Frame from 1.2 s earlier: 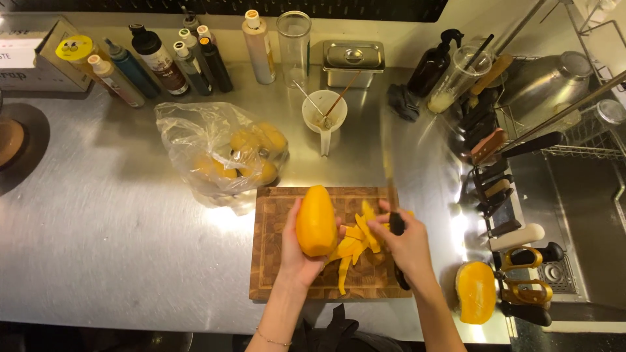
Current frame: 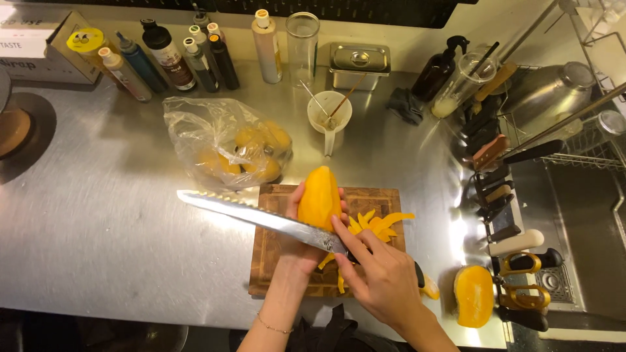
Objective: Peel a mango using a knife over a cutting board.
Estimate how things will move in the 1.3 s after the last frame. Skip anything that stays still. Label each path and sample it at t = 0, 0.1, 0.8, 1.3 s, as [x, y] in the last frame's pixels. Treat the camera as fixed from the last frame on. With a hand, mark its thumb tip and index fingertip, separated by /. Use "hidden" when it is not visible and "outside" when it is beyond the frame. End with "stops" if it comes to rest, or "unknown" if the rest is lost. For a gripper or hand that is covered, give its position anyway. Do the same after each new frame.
peeled mango: [320, 203] [321, 205] [323, 208] [328, 218]
long serrated knife with black handle: [301, 232] [302, 229] [307, 217] [318, 207]
left hand: [299, 182]/[333, 184] [302, 183]/[336, 186] [302, 192]/[335, 189] [309, 201]/[342, 200]
right hand: [340, 254]/[340, 216] [337, 255]/[333, 218] [345, 245]/[341, 213] [355, 239]/[351, 206]

